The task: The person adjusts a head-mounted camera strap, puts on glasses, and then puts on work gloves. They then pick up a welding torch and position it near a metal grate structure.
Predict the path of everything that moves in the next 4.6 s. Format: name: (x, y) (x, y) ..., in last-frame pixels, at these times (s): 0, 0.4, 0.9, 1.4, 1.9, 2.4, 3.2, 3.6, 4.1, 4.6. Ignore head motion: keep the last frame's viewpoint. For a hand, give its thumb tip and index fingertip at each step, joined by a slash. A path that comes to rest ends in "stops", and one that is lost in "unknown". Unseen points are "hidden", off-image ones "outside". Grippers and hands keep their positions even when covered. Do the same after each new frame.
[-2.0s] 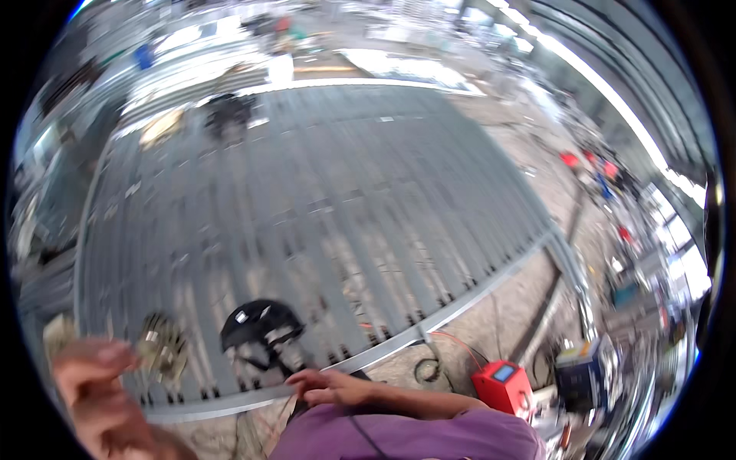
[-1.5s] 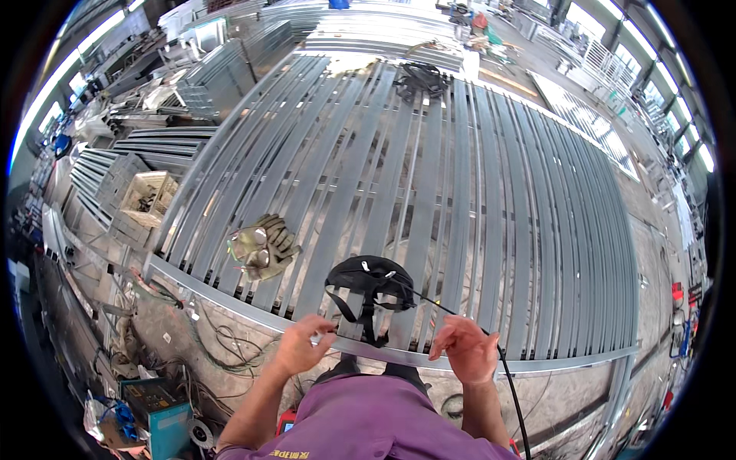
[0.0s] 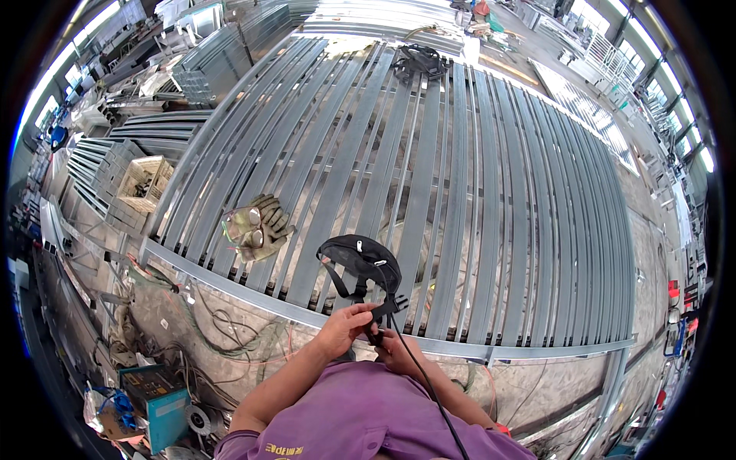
black waist bag with buckle straps: (362, 260) (361, 258) (360, 258) (360, 258) (375, 262) (399, 283) (435, 292) (434, 290) stops
left hand: (368, 315)/(376, 308) (340, 333)/(346, 333) (345, 330)/(358, 332) (325, 280)/(306, 270) (328, 261)/(330, 265) (350, 244)/(347, 250) (397, 236)/(396, 238) (375, 250)/(378, 245) (371, 305)/(371, 283) (368, 335)/(378, 332)
right hand: (377, 349)/(378, 345) (396, 336)/(398, 328) (354, 361)/(352, 342) (435, 310)/(428, 311) (494, 290)/(483, 291) (562, 286)/(550, 283) (535, 362)/(525, 363) (440, 385)/(435, 381) (413, 351)/(410, 336) (376, 353)/(374, 343)

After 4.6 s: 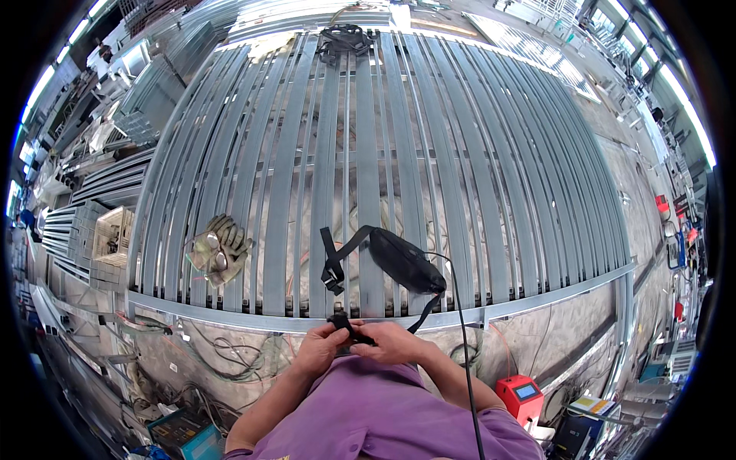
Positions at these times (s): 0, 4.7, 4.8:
black waist bag with buckle straps: (405, 261) (492, 301) (470, 308)
right hand: (356, 347)/(354, 336) (506, 325)/(495, 322) (485, 336)/(472, 334)

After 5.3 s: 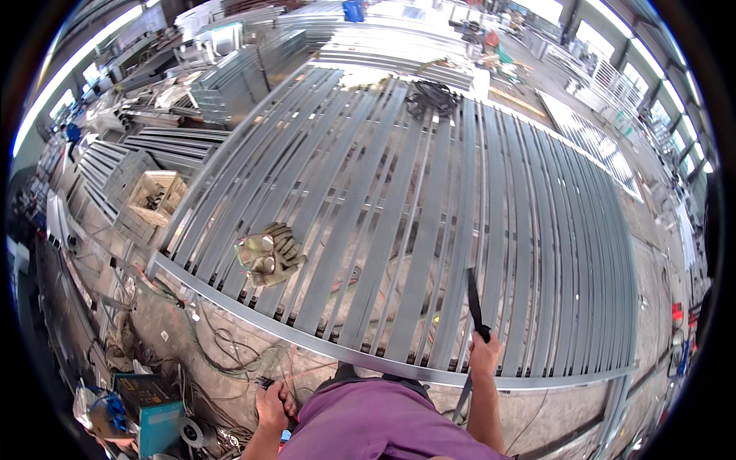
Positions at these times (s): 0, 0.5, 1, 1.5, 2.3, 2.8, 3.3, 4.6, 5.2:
black waist bag with buckle straps: (477, 313) (450, 342) (424, 356) (276, 426) (404, 356) (388, 370) (388, 372) (395, 383) (387, 376)
left hand: (279, 382)/(280, 392) (236, 383)/(240, 393) (328, 389)/(329, 391) (249, 381)/(256, 385) (350, 357)/(347, 355) (375, 370)/(367, 362) (396, 382)/(389, 375) (391, 374)/(392, 380) (363, 341)/(370, 365)
right hand: (475, 335)/(475, 336) (467, 352)/(466, 356) (428, 357)/(426, 361) (434, 396)/(443, 397) (402, 372)/(405, 369) (394, 386)/(396, 377) (393, 387)/(399, 364) (404, 398)/(403, 383) (401, 382)/(400, 380)

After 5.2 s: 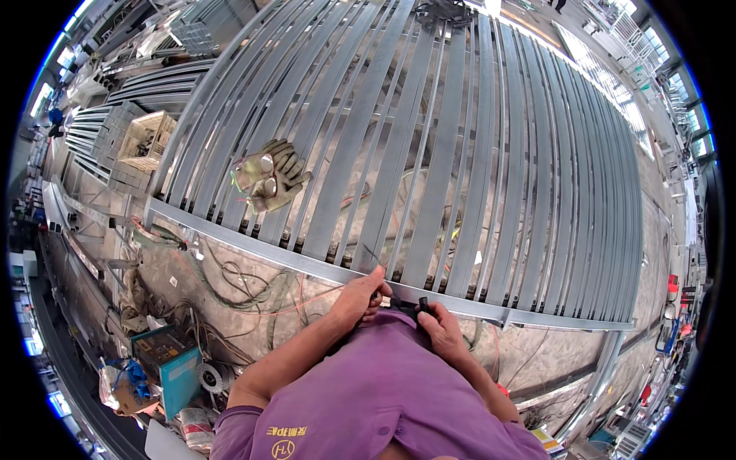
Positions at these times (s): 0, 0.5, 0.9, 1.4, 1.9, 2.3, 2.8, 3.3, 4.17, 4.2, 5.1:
black waist bag with buckle straps: (406, 307) (403, 315) (401, 313) (399, 310) (405, 313) (407, 330) (425, 334) (432, 324) (362, 309) (360, 310) (432, 323)
left hand: (380, 268)/(387, 295) (395, 303)/(387, 302) (394, 306)/(390, 298) (362, 283)/(362, 278) (399, 309)/(394, 311) (403, 323)/(393, 329) (420, 321)/(412, 327) (428, 316)/(420, 321) (353, 233)/(387, 263) (350, 232)/(384, 262) (439, 279)/(434, 290)
right hand: (421, 314)/(419, 310) (419, 315)/(411, 314) (415, 314)/(408, 313) (419, 312)/(413, 310) (407, 322)/(407, 313) (399, 342)/(409, 317) (433, 348)/(429, 349) (435, 333)/(436, 323) (433, 329)/(433, 319) (433, 329)/(433, 319) (425, 308)/(423, 313)

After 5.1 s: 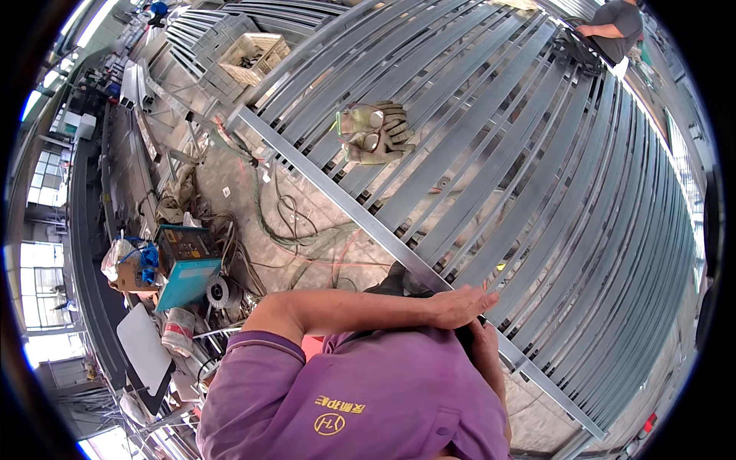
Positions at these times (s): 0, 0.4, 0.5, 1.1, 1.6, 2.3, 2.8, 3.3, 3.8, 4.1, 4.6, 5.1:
black waist bag with buckle straps: (465, 335) (466, 332) (460, 326) (424, 321) (375, 307) (395, 302) (423, 314) (423, 314) (422, 317) (429, 319) (439, 308) (403, 300)
left hand: (494, 296)/(480, 305) (491, 299)/(483, 306) (484, 294)/(479, 300) (378, 331)/(376, 332) (366, 286)/(367, 293) (406, 256)/(409, 260) (423, 277)/(423, 282) (426, 276)/(426, 281) (387, 291)/(382, 298) (410, 298)/(411, 293) (434, 298)/(428, 304) (437, 280)/(431, 283)
right hand: (466, 317)/(460, 322) (463, 314)/(457, 315) (464, 314)/(458, 315) (467, 310)/(465, 319) (468, 314)/(467, 323) (462, 324)/(458, 327) (438, 332)/(439, 321) (437, 326)/(438, 325) (466, 318)/(464, 319) (467, 321)/(465, 321) (469, 320)/(459, 321) (466, 320)/(456, 324)

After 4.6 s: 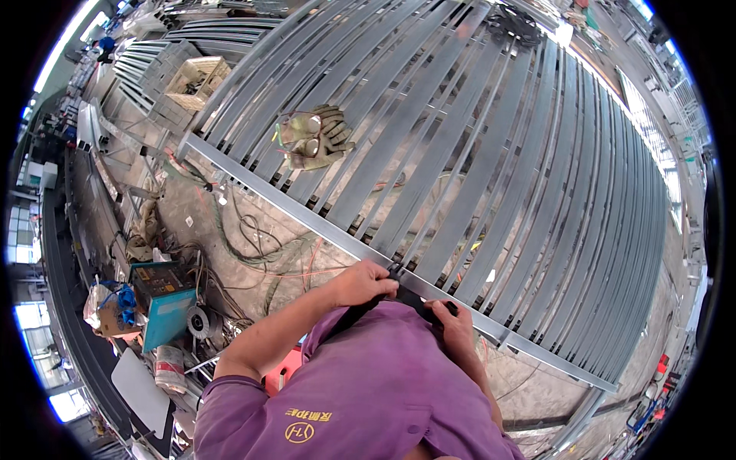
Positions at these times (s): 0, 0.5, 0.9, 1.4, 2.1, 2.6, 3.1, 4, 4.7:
black waist bag with buckle straps: (403, 297) (365, 294) (386, 298) (414, 305) (380, 303) (380, 314) (378, 306) (380, 290) (402, 297)
left hand: (395, 287)/(391, 295) (394, 268)/(389, 274) (403, 282)/(391, 282) (405, 306)/(402, 303) (367, 277)/(348, 295) (372, 261)/(362, 282) (382, 242)/(372, 269) (392, 228)/(384, 250) (438, 244)/(423, 254)
right hand: (435, 303)/(427, 306) (432, 303)/(424, 310) (429, 298)/(422, 305) (423, 306)/(417, 314) (415, 315)/(417, 318) (410, 318)/(410, 314) (411, 319)/(408, 312) (422, 303)/(420, 304) (393, 304)/(402, 316)

